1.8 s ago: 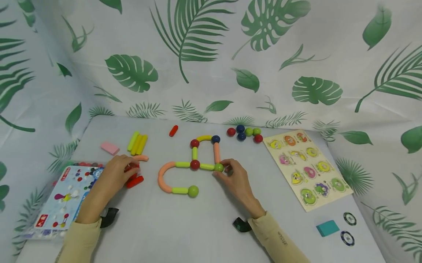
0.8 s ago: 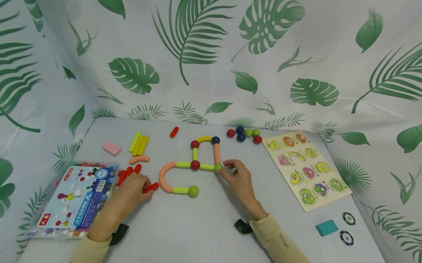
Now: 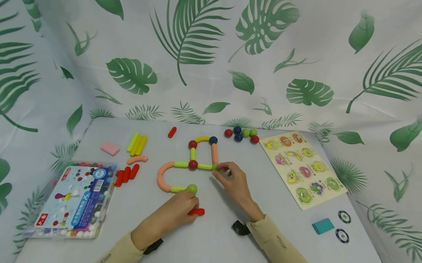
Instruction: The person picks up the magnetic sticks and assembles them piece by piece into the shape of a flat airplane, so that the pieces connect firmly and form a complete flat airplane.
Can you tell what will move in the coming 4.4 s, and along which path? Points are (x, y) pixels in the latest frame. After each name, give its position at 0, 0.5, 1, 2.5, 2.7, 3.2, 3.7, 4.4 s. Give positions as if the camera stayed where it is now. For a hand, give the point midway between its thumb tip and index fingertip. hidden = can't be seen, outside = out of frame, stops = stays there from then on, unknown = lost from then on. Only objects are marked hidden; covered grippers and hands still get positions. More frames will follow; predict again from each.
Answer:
short red magnetic stick: (196, 212) (214, 203) (213, 203) (193, 204) stops
left hand: (204, 210) (220, 201) (199, 188) stops
right hand: (222, 169) (228, 172) (224, 193) (201, 201) (199, 202) (201, 199) (246, 156) (262, 139)

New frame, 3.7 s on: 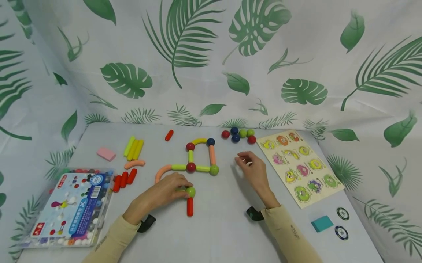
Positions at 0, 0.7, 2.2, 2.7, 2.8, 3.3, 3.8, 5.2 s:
short red magnetic stick: (190, 207) (190, 207) (190, 207) (190, 207) (190, 207) (190, 207) (190, 207) (185, 196)
red magnetic ball: (251, 140) (252, 140) (204, 207) (197, 219) (196, 219) (194, 219) (192, 220) (185, 210)
magnetic stick and ball assembly: (191, 167) (191, 167) (191, 167) (191, 167) (191, 167) (191, 167) (191, 167) (188, 159)
left hand: (198, 192) (198, 192) (199, 190) (199, 189) (199, 189) (199, 189) (199, 189) (182, 183)
right hand: (244, 157) (259, 139) (212, 207) (205, 219) (204, 220) (201, 219) (203, 216) (219, 162)

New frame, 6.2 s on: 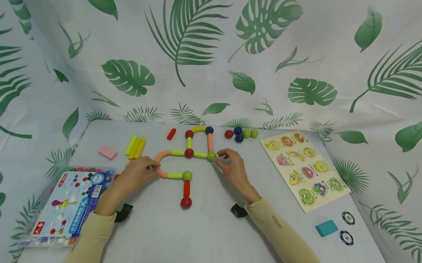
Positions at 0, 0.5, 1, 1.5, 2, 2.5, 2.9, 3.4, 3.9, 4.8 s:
curved pink magnetic stick: (136, 163) (136, 163) (137, 162) (138, 161) (142, 160) (192, 174) (210, 187) (210, 189) (209, 189) (213, 183)
left hand: (168, 171) (148, 170) (142, 169) (144, 166) (148, 163) (196, 176) (214, 189) (206, 186) (194, 190) (196, 198)
right hand: (223, 157) (227, 159) (229, 159) (230, 159) (231, 159) (234, 160) (236, 160) (230, 167) (222, 189) (224, 181)

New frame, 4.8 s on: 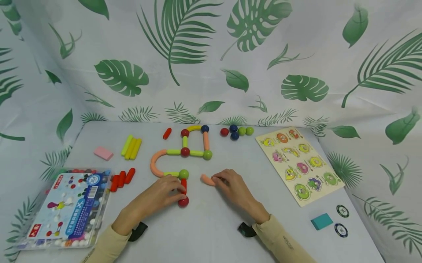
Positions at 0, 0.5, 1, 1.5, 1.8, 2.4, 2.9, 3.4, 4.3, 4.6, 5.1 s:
curved pink magnetic stick: (209, 181) (211, 177) (210, 188) (201, 207) stops
blue magnetic ball: (235, 136) (235, 136) (235, 136) (235, 136) (235, 136) (235, 136) (235, 136) (235, 135) (223, 160) (216, 176) (210, 196)
left hand: (192, 196) (192, 198) (192, 202) (191, 201) (192, 201) (192, 201) (199, 201) (204, 205) stops
right hand: (220, 179) (220, 180) (219, 190) (211, 208) (208, 208) (211, 202) (236, 152) (241, 134) (230, 160) (223, 175) (218, 195)

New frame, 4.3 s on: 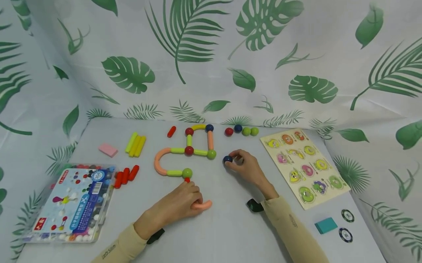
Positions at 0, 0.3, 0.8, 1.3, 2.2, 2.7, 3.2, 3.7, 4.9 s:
blue magnetic ball: (228, 160) (220, 176) (213, 196) stops
long yellow magnetic stick: (140, 146) (140, 146) (140, 146) (140, 146) (141, 145) (152, 144) (208, 163) (215, 175) (216, 175)
left hand: (207, 207) (207, 207) (206, 206) (203, 196) (145, 152) (158, 150) (208, 167) (215, 178) (219, 198)
right hand: (235, 160) (227, 176) (221, 195) (221, 195) (222, 193) (226, 190) (235, 179) (236, 175) (222, 175)

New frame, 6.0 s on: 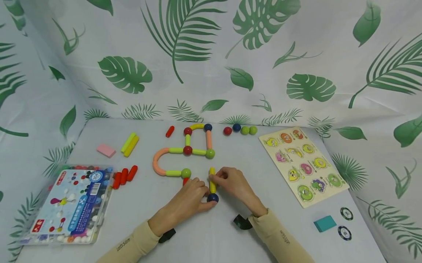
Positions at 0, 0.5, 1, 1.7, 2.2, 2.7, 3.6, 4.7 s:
red magnetic ball: (228, 131) (228, 131) (227, 131) (224, 149) (216, 160) (215, 166) stops
short red magnetic stick: (132, 173) (132, 173) (132, 173) (132, 173) (132, 173) (132, 173) (132, 172) (177, 166)
left hand: (218, 200) (218, 201) (219, 201) (218, 202) (218, 202) (218, 203) (139, 167) (186, 167)
right hand: (221, 178) (239, 144) (235, 129) (232, 147) (224, 160) (223, 164) stops

